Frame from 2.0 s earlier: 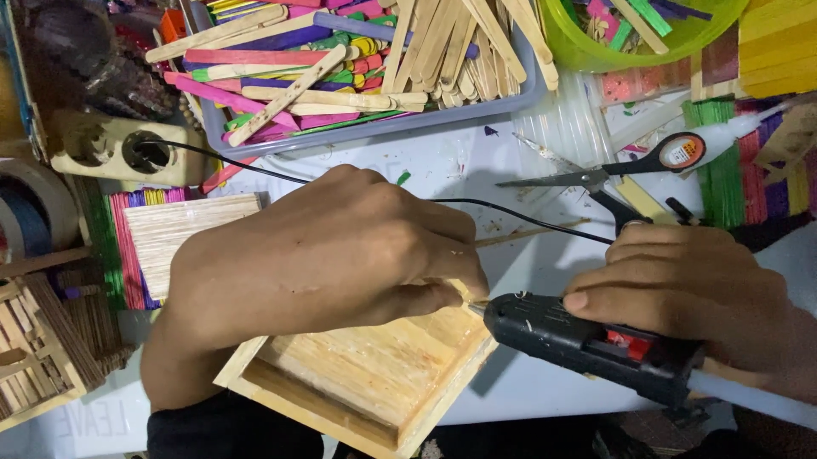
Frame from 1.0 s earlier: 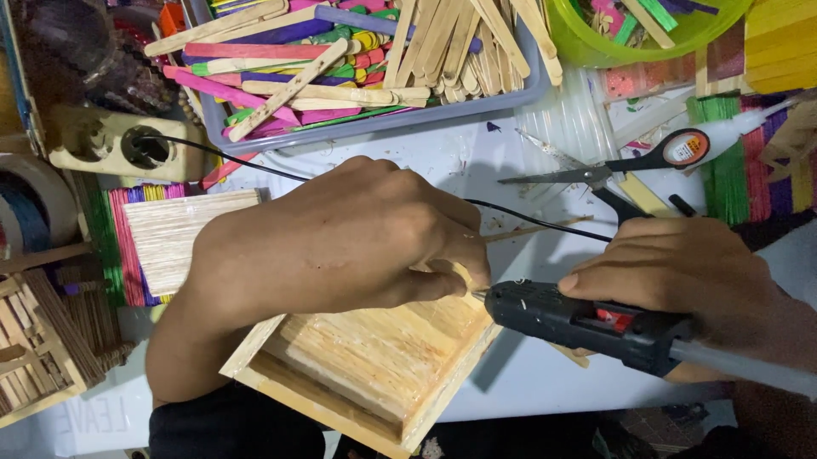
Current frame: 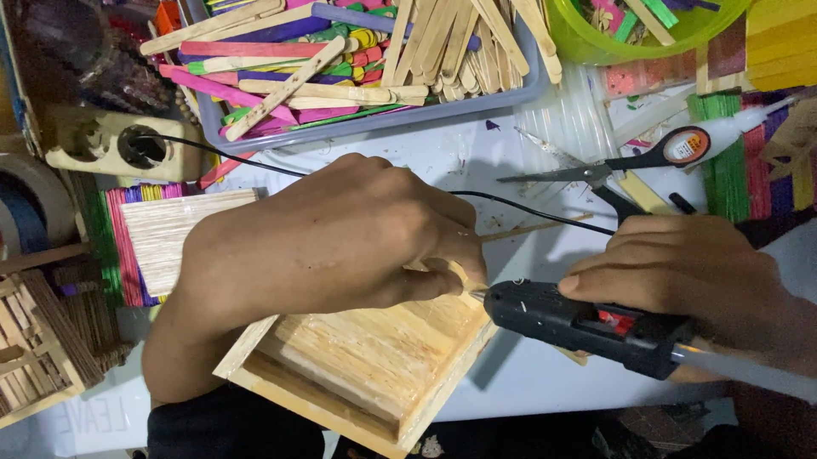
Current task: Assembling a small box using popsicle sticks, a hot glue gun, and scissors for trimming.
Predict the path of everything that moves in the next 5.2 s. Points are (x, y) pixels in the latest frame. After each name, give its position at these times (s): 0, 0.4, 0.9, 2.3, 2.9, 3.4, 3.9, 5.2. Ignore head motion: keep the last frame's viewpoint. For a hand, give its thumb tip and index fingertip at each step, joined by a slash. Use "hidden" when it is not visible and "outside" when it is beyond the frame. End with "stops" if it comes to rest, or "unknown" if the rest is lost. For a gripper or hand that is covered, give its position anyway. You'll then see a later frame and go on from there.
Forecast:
popsicle stick box: (363, 342) (361, 345) (359, 345) (350, 346) (349, 347) (354, 346) (347, 349) (434, 351)
black hot glue gun: (588, 326) (593, 335) (589, 331) (679, 320) (616, 328) (609, 324) (730, 232) (571, 279)
left hand: (448, 277)/(472, 286) (446, 279)/(473, 282) (446, 281)/(470, 287) (439, 280)/(465, 279) (441, 280)/(465, 280) (442, 281)/(469, 285) (443, 284)/(463, 285) (521, 307)/(533, 287)
right hand: (618, 340)/(568, 285) (594, 346)/(565, 289) (612, 347)/(564, 290) (649, 311)/(639, 298) (643, 361)/(589, 284) (627, 337)/(583, 278) (701, 246)/(673, 204) (628, 299)/(596, 275)

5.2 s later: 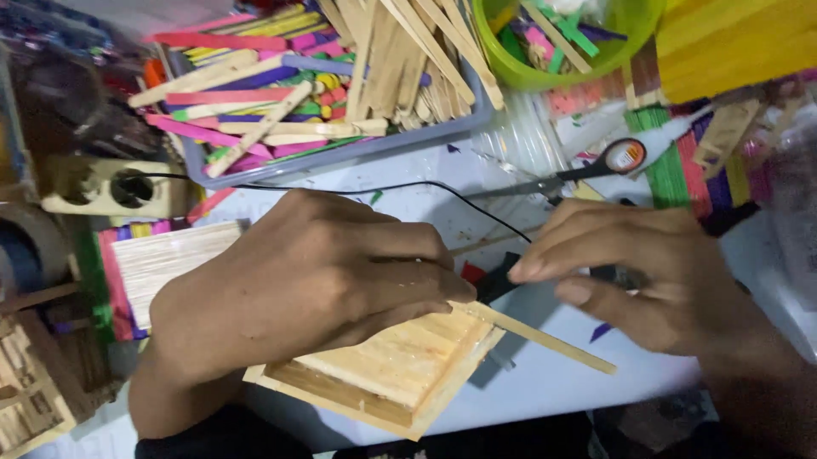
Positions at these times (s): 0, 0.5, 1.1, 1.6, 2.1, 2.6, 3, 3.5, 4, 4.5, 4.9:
popsicle stick box: (379, 351) (397, 342) (397, 341) (393, 341) (395, 339) (391, 338) (354, 365) (346, 397) (356, 330) (368, 320) (369, 320)
left hand: (451, 304)/(464, 286) (464, 290)/(467, 280) (461, 280)/(468, 278) (437, 256)/(510, 231) (458, 267)/(476, 274) (461, 283)/(455, 275) (417, 309)/(442, 288) (341, 344)/(420, 323) (419, 268)/(422, 258) (428, 251)/(423, 257) (433, 259)/(431, 255)
right hand: (556, 289)/(528, 271) (507, 302)/(492, 288) (511, 305)/(496, 293) (511, 304)/(497, 290) (512, 301)/(499, 288) (509, 298)/(497, 288) (645, 216)/(627, 204) (673, 197)/(654, 203) (544, 296)/(527, 270) (509, 288)/(503, 275) (509, 290)/(503, 277)

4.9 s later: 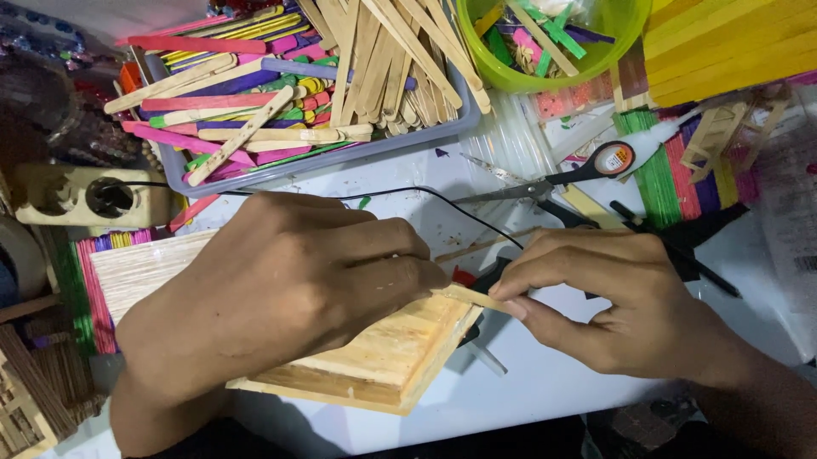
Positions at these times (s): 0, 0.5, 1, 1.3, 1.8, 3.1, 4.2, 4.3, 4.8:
popsicle stick box: (363, 334) (344, 334) (322, 364) (309, 374) (260, 362) (299, 340) stops
black hot glue gun: (483, 282) (483, 282) (483, 282) (446, 306) (483, 305) (604, 210) (529, 292) (525, 289) (518, 290)
left hand: (427, 275)/(425, 270) (398, 281)/(403, 272) (383, 314)/(404, 294) (372, 320)/(393, 287) (316, 261)/(313, 237) (359, 263)/(376, 259) (365, 267)/(371, 263) stops
right hand: (502, 304)/(497, 291) (524, 296)/(514, 283) (487, 311)/(449, 289) (473, 301)/(442, 281) (530, 307)/(486, 271) (670, 260)/(615, 226) (558, 323)/(527, 264) (554, 317)/(529, 265) (569, 313)/(524, 265)

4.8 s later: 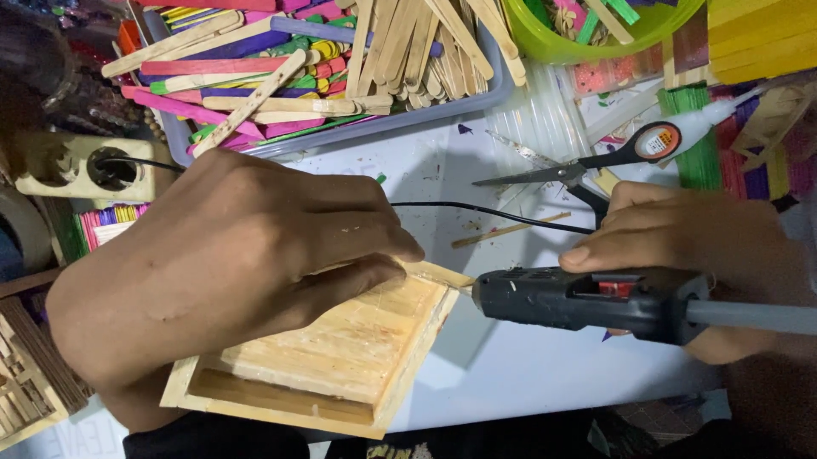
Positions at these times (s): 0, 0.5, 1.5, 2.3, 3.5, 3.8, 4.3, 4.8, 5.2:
popsicle stick box: (314, 339) (315, 340) (320, 343) (326, 349) (350, 343) stops
black hot glue gun: (591, 301) (592, 300) (591, 299) (594, 305) (582, 303) (584, 303) (567, 306) stops
left hand: (392, 258)/(400, 253) (398, 259)/(404, 256) (400, 258)/(411, 261) (414, 272)/(431, 265) (425, 268)/(442, 264) (416, 269)/(443, 270) (414, 262)/(434, 270) (421, 268)/(436, 271) (423, 265)/(433, 275)
right hand: (619, 316)/(567, 258) (589, 314)/(567, 259) (585, 313)/(563, 256) (603, 299)/(569, 262) (601, 298)/(562, 253) (604, 302)/(559, 255) (637, 337)/(550, 261) (639, 330)/(546, 257) (647, 338)/(542, 253)

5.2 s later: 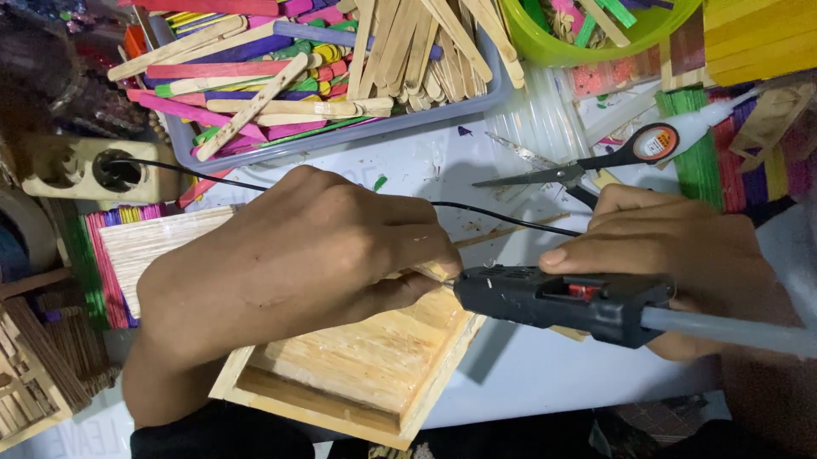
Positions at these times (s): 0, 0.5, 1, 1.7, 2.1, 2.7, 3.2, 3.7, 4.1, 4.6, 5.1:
popsicle stick box: (352, 342) (351, 345) (351, 345) (353, 345) (352, 345) (351, 345) (351, 345) (352, 343) (352, 342) (353, 343) (303, 374)
black hot glue gun: (564, 301) (570, 303) (571, 306) (569, 307) (571, 309) (593, 315) (579, 310) (586, 312) (579, 314) (690, 296) (630, 201)
left hand: (422, 265)/(433, 274) (417, 273)/(435, 272) (406, 266)/(436, 270) (407, 265)/(433, 269) (406, 265)/(434, 270) (409, 270)/(434, 266) (413, 265)/(437, 274) (416, 265)/(439, 269) (408, 263)/(440, 271) (417, 271)/(434, 269) (364, 305)/(386, 287)
right hand: (644, 336)/(541, 253) (636, 334)/(555, 258) (640, 336)/(556, 260) (620, 326)/(552, 262) (618, 336)/(552, 264) (623, 343)/(574, 262) (636, 324)/(556, 260) (595, 320)/(555, 253) (644, 338)/(549, 259) (678, 319)/(622, 325) (650, 240)/(652, 156)

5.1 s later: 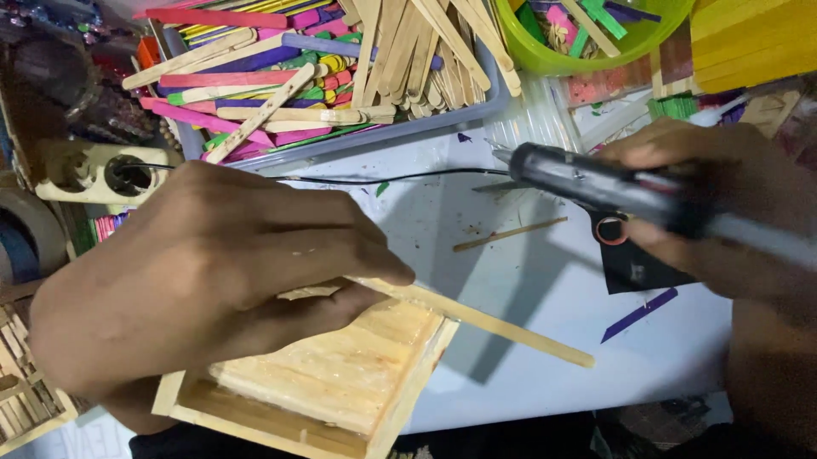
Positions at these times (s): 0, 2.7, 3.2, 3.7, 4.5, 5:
popsicle stick box: (313, 357) (341, 237) (373, 225) (338, 176) (436, 166) (423, 172)
black hot glue gun: (613, 191) (463, 320) stops
left hand: (370, 293)/(390, 278) (344, 185)/(329, 142) (345, 198)/(294, 195) (351, 219)/(295, 209) (428, 279)/(356, 232) (185, 19)/outside

